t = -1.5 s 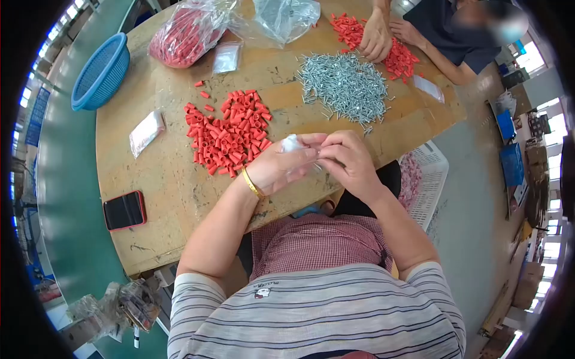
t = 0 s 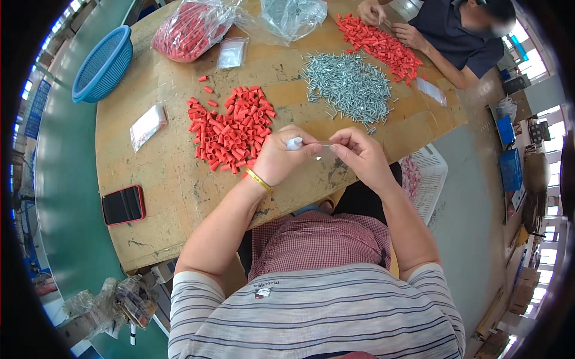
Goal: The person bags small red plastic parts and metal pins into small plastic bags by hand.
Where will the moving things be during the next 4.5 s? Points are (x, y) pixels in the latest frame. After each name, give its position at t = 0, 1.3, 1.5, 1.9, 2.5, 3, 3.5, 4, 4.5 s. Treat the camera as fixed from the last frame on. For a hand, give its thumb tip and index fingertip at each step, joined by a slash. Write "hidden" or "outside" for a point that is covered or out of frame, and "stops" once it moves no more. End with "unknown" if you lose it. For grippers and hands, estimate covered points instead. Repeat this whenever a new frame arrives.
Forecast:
bunch of small clear plastic bags: (294, 144) (298, 146) (296, 144) (296, 143) (304, 151) (302, 149) (304, 151) (301, 147) (306, 156)
small clear zip bag: (324, 151) (322, 136) (322, 134) (325, 136) (325, 137) (323, 136) (323, 136) (323, 142) (327, 142)
right hand: (333, 148)/(332, 143) (325, 147)/(323, 146) (327, 146)/(324, 144) (327, 144)/(325, 142) (324, 150)/(326, 149) (323, 149)/(325, 147) (322, 148)/(324, 148) (322, 151)/(322, 151) (352, 143)/(354, 141)

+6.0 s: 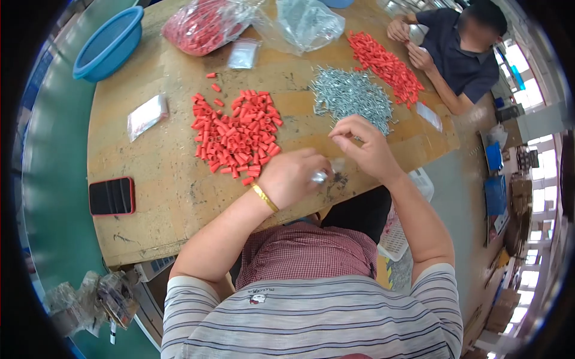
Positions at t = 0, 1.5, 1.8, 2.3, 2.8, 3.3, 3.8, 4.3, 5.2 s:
bunch of small clear plastic bags: (318, 178) (309, 164) (313, 170) (313, 170) (299, 156) (302, 159) (302, 148) (296, 147) (302, 155)
small clear zip bag: (336, 166) (326, 158) (329, 163) (332, 162) (331, 161) (325, 170) hidden hidden hidden
small clear zip bag: hidden hidden hidden hidden hidden hidden (318, 170) (330, 162) (332, 166)
small red plastic cap: hidden hidden (353, 162) (330, 164) (327, 164) (321, 176) hidden hidden hidden
left hand: (319, 180)/(326, 173) (311, 166)/(318, 157) (314, 171)/(320, 163) (315, 172)/(321, 163) (323, 158)/(322, 156) (324, 164)/(326, 163) (319, 150)/(326, 148) (316, 149)/(321, 148) (325, 166)/(323, 161)
right hand: (336, 142)/(334, 135) (357, 169)/(354, 158) (352, 170)/(351, 158) (345, 163)/(344, 153) (344, 159)/(343, 158) (335, 167)/(335, 165) (410, 190)/(414, 183) (342, 162)/(341, 162) (338, 159)/(337, 157)

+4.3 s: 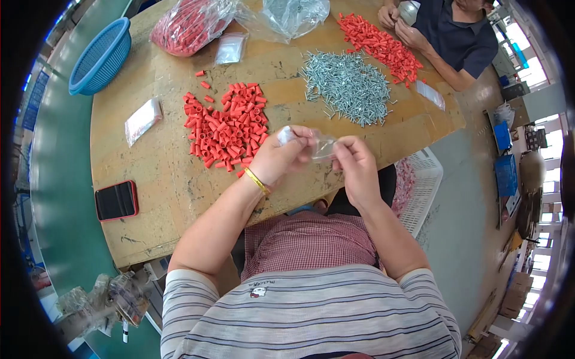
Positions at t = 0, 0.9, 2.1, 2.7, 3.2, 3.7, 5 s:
bunch of small clear plastic bags: (286, 136) (293, 143) (298, 152) (299, 153) (297, 153) (300, 156) (303, 157)
small clear zip bag: (323, 148) (325, 152) (324, 156) (330, 158) (327, 160) (329, 158) (323, 148)
left hand: (306, 135)/(313, 134) (317, 153)/(316, 147) (319, 157)/(316, 154) (321, 159)/(320, 154) (316, 159)/(311, 157) (316, 161)/(313, 157) (317, 157)/(311, 151)
right hand: (334, 147)/(334, 147) (331, 143)/(330, 142) (325, 159)/(324, 149) (336, 151)/(331, 149) (334, 153)/(329, 151) (334, 151)/(331, 148) (326, 160)/(330, 159)

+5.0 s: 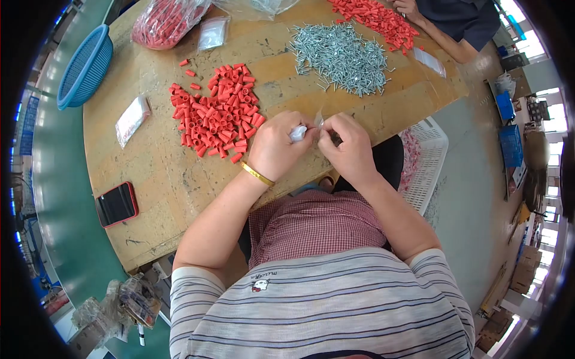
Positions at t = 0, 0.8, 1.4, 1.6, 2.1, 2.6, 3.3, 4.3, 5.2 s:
small clear zip bag: (319, 122) (316, 117) (317, 123) (317, 124) (317, 125) (319, 123) (303, 109) stops
small red plastic cap: hidden hidden hidden hidden (265, 94) (280, 100) (303, 111) (310, 116) (309, 110)
left hand: (313, 133)/(306, 126) (307, 132)/(305, 126) (306, 135)/(307, 130) (307, 137)/(309, 130) (307, 138)/(309, 130) (306, 136)/(306, 129) (295, 127)/(296, 116) stops
right hand: (324, 134)/(328, 133) (322, 94)/(321, 94) (246, 71)/(231, 63) (256, 79)/(241, 70) (260, 77)/(254, 73) (278, 94)/(272, 91) (311, 104)/(309, 100) (307, 70)/(307, 68) (316, 110)/(312, 96)

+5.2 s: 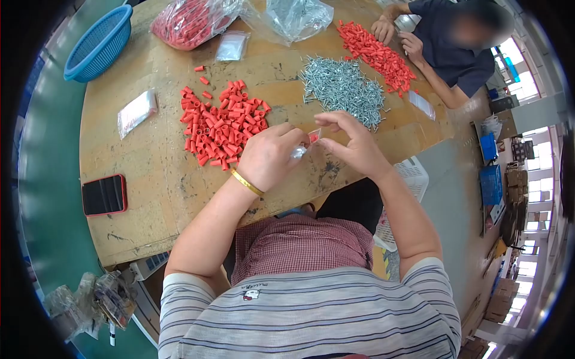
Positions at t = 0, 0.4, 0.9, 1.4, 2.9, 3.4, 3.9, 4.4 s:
bunch of small clear plastic bags: (298, 152) (281, 136) (282, 138) (286, 136) (294, 150) stops
small red plastic cap: (314, 138) (317, 149) (309, 155) hidden hidden hidden hidden hidden
left hand: (299, 151)/(304, 141) (304, 137)/(303, 134) (306, 143)/(307, 142) (302, 134)/(310, 135) (310, 156)/(309, 151) (313, 155)/(300, 154) (313, 150)/(313, 148) (315, 153)/(313, 150)
right hand: (322, 140)/(320, 126) (327, 136)/(324, 133) (319, 145)/(319, 144) (409, 190)/(409, 188) (325, 159)/(326, 156) (322, 159)/(321, 156) (328, 155)/(326, 152) (327, 156)/(325, 153)

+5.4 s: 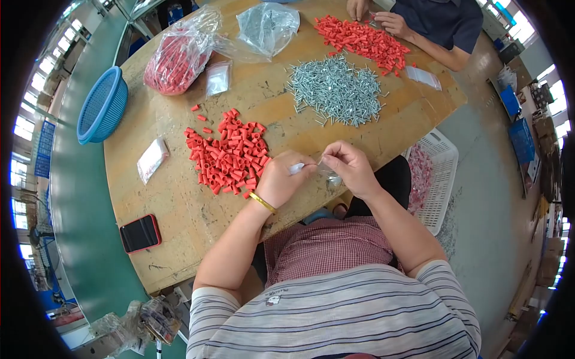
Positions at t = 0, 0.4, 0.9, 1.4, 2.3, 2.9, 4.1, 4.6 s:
small clear zip bag: (329, 175) (313, 157) (314, 159) (316, 150) stops
left hand: (314, 171)/(307, 167) (309, 167)/(299, 164) (313, 172)/(311, 164) (310, 169)/(304, 165) (312, 170)/(302, 167) (312, 170)/(304, 166) (309, 168)/(305, 162) (303, 167)/(305, 158)

